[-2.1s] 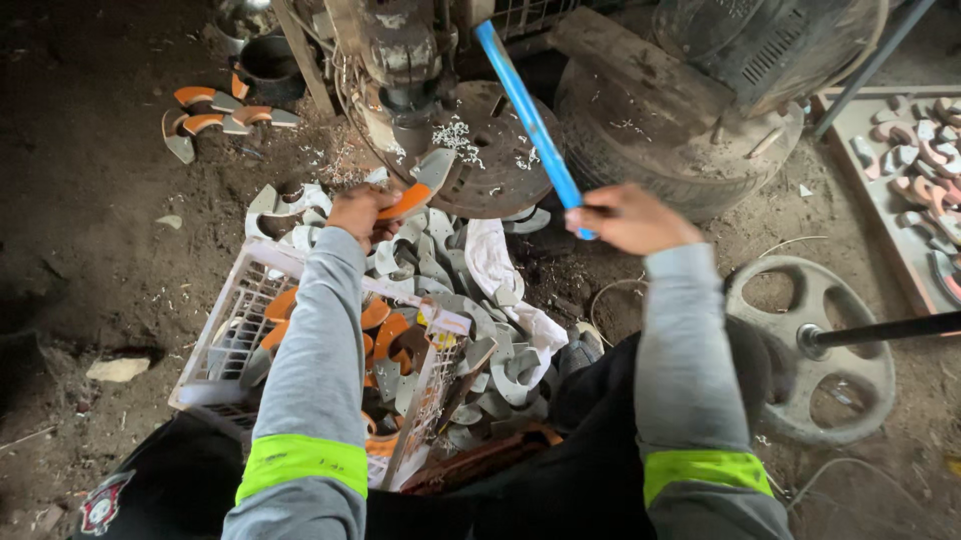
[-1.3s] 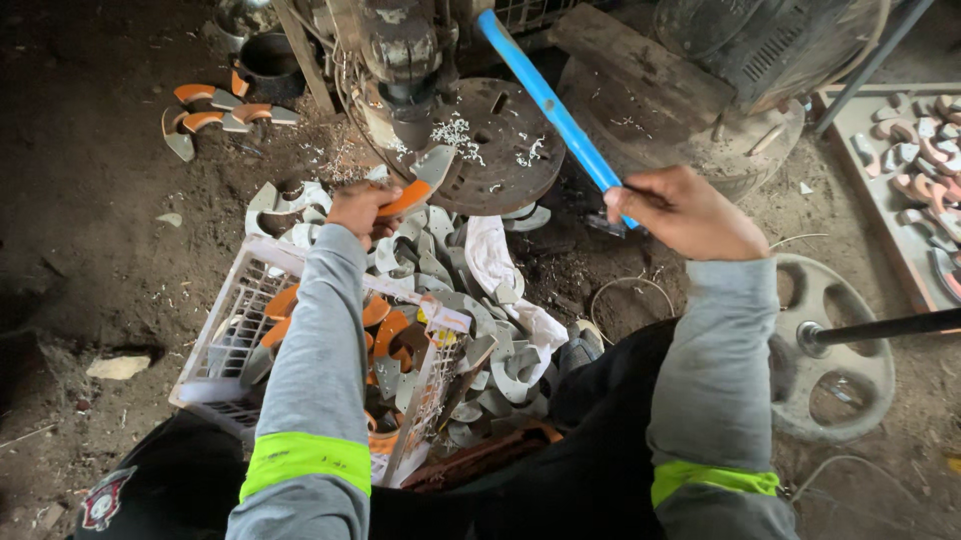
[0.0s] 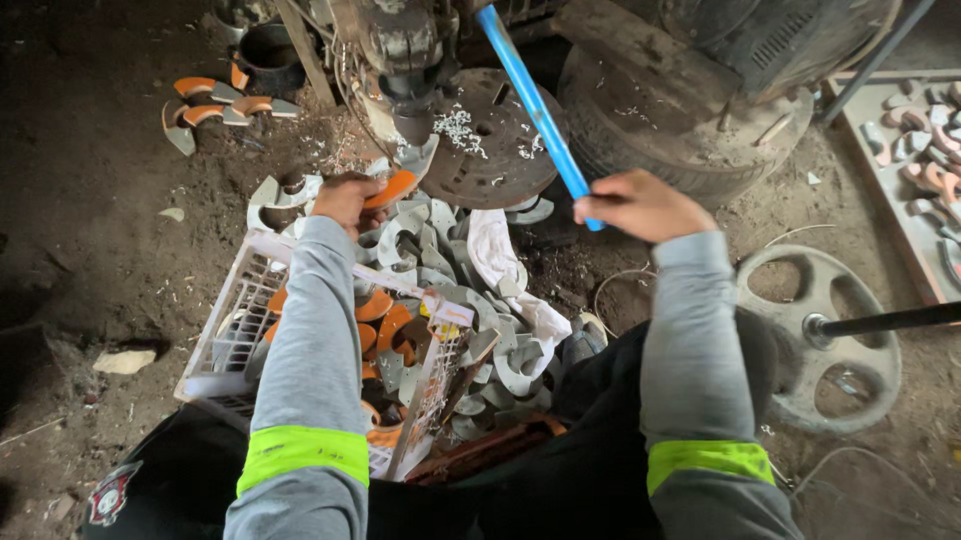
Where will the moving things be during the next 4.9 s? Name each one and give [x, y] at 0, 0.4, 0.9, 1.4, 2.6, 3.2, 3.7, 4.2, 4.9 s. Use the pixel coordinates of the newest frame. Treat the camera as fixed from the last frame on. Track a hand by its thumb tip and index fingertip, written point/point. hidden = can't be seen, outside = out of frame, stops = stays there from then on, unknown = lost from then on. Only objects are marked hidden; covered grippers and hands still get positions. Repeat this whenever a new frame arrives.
curved orange and grey metal piece: [405, 175] [405, 178] [397, 199] [394, 198] [417, 182] [423, 182] [422, 181] [408, 179] [405, 179]
left hand: [382, 185]/[385, 191] [381, 185]/[383, 190] [373, 207]/[371, 207] [368, 206]/[365, 207] [393, 189]/[389, 195] [397, 188]/[395, 192] [398, 188]/[394, 193] [382, 186]/[384, 191] [381, 186]/[382, 189]
right hand: [565, 210]/[564, 215] [589, 211]/[587, 217] [604, 207]/[599, 219] [566, 211]/[570, 215] [594, 209]/[593, 222] [590, 212]/[590, 224] [564, 213]/[566, 221] [611, 200]/[613, 220] [587, 213]/[588, 226]

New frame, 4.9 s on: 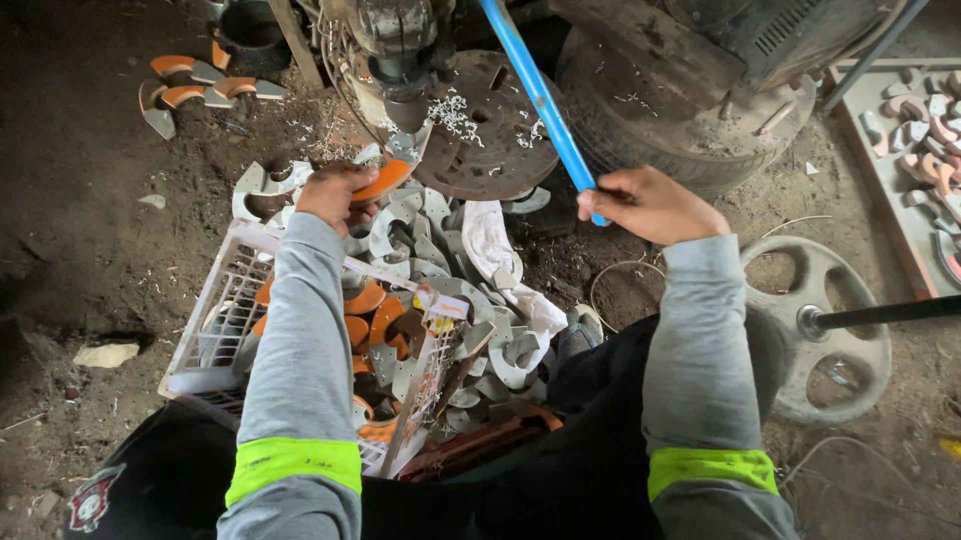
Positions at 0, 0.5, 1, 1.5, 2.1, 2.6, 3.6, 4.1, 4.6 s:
blue drill press lever: [541, 99] [559, 90] [565, 94] [558, 95] [551, 98] [554, 104] [555, 105] [539, 110] [569, 87]
curved orange and grey metal piece: [398, 165] [398, 184] [420, 221] [401, 163] [399, 160] [394, 153] [373, 175] [373, 175] [375, 203]
left hand: [372, 172]/[373, 175] [375, 193]/[373, 194] [405, 237]/[402, 214] [404, 171]/[406, 166] [400, 167]/[399, 168] [395, 156]/[392, 159] [374, 184]/[370, 182] [374, 182]/[373, 178] [394, 224]/[376, 207]
right hand: [587, 202]/[588, 216] [623, 182]/[620, 208] [628, 182]/[621, 204] [613, 188]/[606, 205] [585, 193]/[589, 207] [603, 197]/[605, 217] [604, 196]/[606, 217] [571, 200]/[573, 216] [636, 171]/[632, 202]

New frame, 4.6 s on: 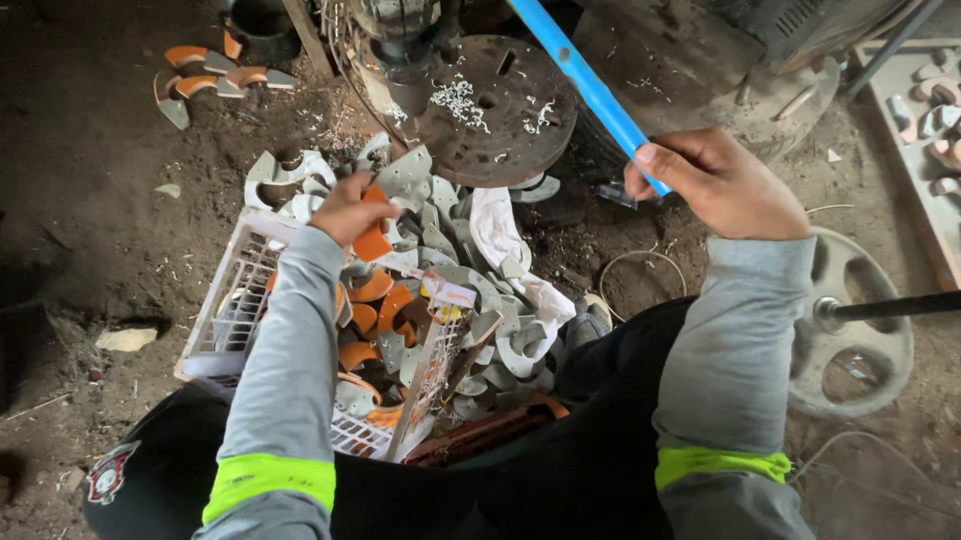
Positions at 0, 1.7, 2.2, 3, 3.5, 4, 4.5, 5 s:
blue drill press lever: [578, 72] [592, 79] [578, 84] [577, 73] [578, 78] [537, 95] [528, 86] [529, 87]
curved brown-orange and grey metal piece: hidden hidden hidden [415, 178] [416, 149] stops
right hand: [645, 160]/[640, 192] [643, 148]/[629, 175] [635, 160]/[621, 186] [638, 153]/[623, 183] [637, 160]/[621, 185] [565, 183]/[569, 194] [559, 182]/[563, 192] [558, 181]/[559, 188]

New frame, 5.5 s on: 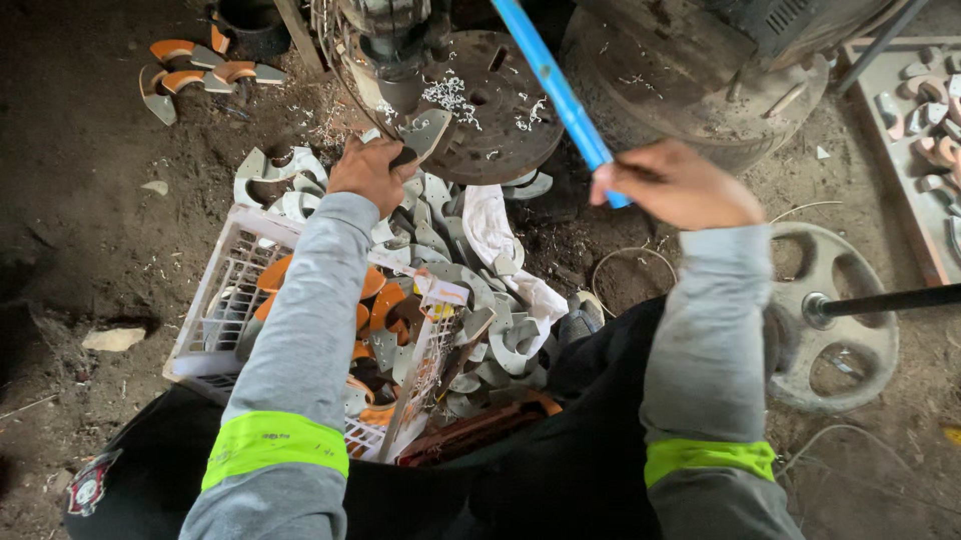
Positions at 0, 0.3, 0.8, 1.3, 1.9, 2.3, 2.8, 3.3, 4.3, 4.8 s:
blue drill press lever: [554, 87] [519, 83] [557, 91] [538, 91] [565, 84] [565, 83] [556, 80] [550, 84] [530, 80] [565, 82]
curved brown-orange and grey metal piece: [413, 147] [411, 146] [403, 144] [404, 146] [402, 146] [400, 143] [387, 159] [384, 160] [381, 159] [503, 305]
left hand: [410, 170]/[402, 150] [409, 168]/[399, 146] [398, 161]/[388, 141] [397, 163]/[390, 148] [395, 164]/[388, 146] [395, 163]/[384, 142] [387, 184]/[373, 162] [384, 184]/[370, 162] [383, 186]/[369, 165] [465, 303]/[487, 280]
right hand: [606, 181]/[603, 201] [545, 175]/[556, 186] [602, 177]/[599, 201] [578, 189]/[579, 203] [621, 177]/[618, 200] [603, 181]/[606, 206] [607, 172]/[601, 192] [594, 182]/[591, 199] [560, 180]/[559, 194] [617, 180]/[612, 192]

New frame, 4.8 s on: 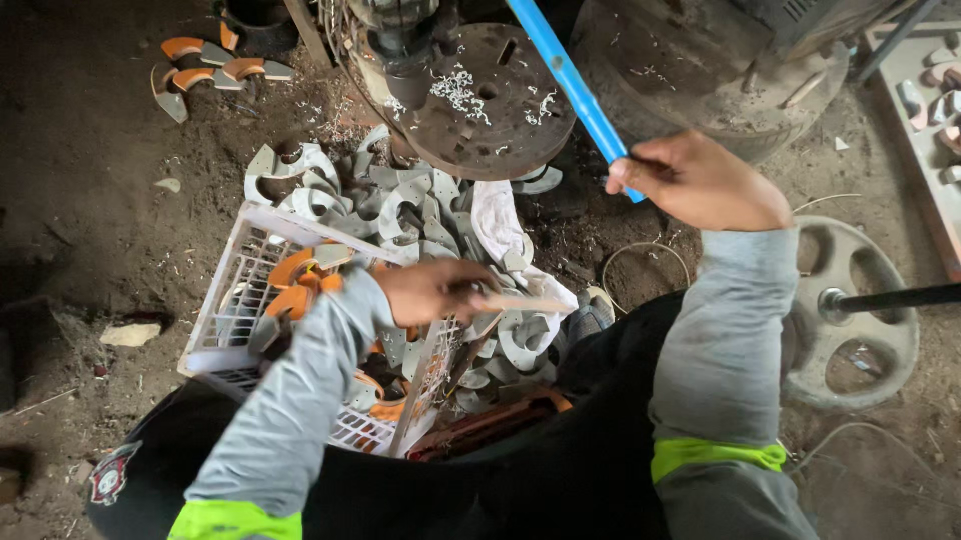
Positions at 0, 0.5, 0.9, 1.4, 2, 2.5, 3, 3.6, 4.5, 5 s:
blue drill press lever: [563, 72] [557, 79] [557, 79] [547, 79] [569, 76] [563, 71] [567, 70] [546, 78] [571, 53] [572, 59]
curved brown-orange and grey metal piece: [503, 301] [394, 153] [396, 149] [393, 146] [391, 136] [383, 138] [370, 157] [367, 159] [409, 255] [417, 267]
left hand: [465, 299]/[487, 276] [387, 151]/[396, 156] [389, 143]/[395, 153] [385, 138]/[393, 148] [380, 129]/[388, 139] [374, 134]/[381, 148] [361, 153]/[368, 163] [359, 155]/[367, 162] [431, 258]/[405, 263] [439, 244]/[413, 263]
right hand: [617, 173]/[613, 185] [614, 177]/[605, 187] [615, 176]/[606, 186] [581, 169]/[594, 198] [625, 172]/[625, 199] [600, 164]/[599, 191] [620, 160]/[614, 192] [585, 164]/[586, 196] [640, 136]/[627, 173] [638, 138]/[623, 176]

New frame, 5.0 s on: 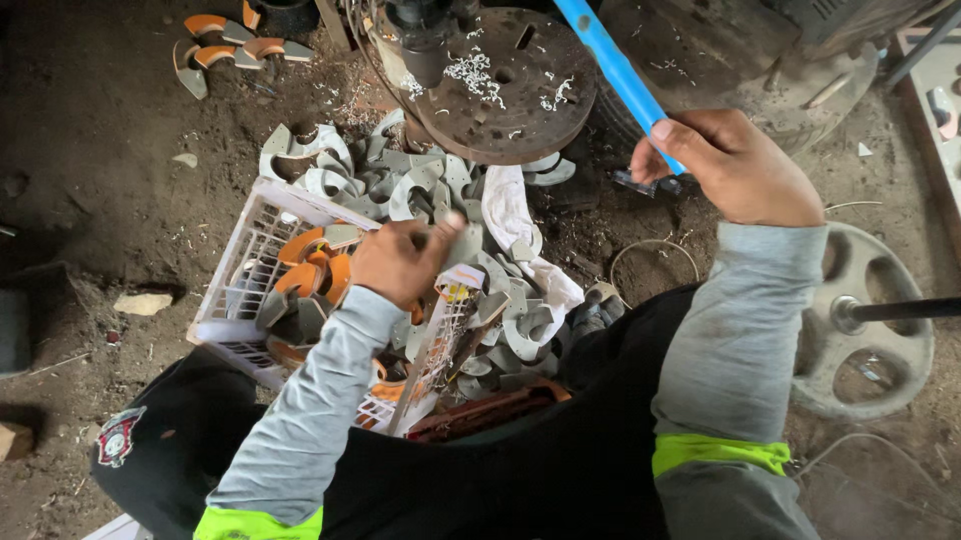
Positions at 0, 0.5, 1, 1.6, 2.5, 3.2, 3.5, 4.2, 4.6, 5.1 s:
blue drill press lever: [595, 40] [609, 59] [632, 55] [612, 49] [613, 51] [597, 41] [590, 62] [558, 64] [579, 62] [581, 60]
curved orange and grey metal piece: [358, 346] [358, 346] [358, 346] [391, 321] [460, 271] [438, 107] [439, 96] [431, 106] [424, 113] [419, 114]
left hand: [450, 225]/[424, 244] [236, 257]/[219, 255] [337, 296]/[336, 285] [371, 344]/[368, 333] [450, 299]/[467, 289] [423, 160]/[419, 134] [426, 150]/[422, 127] [421, 150]/[423, 124] [425, 156]/[422, 136] [424, 155]/[423, 133]
right hand: [657, 126]/[640, 165] [654, 121]/[639, 159] [668, 111]/[651, 140] [660, 122]/[636, 156] [661, 117]/[639, 153] [658, 127]/[637, 163] [631, 156]/[613, 172] [583, 153]/[580, 166] [621, 163]/[618, 184] [626, 165]/[624, 185]

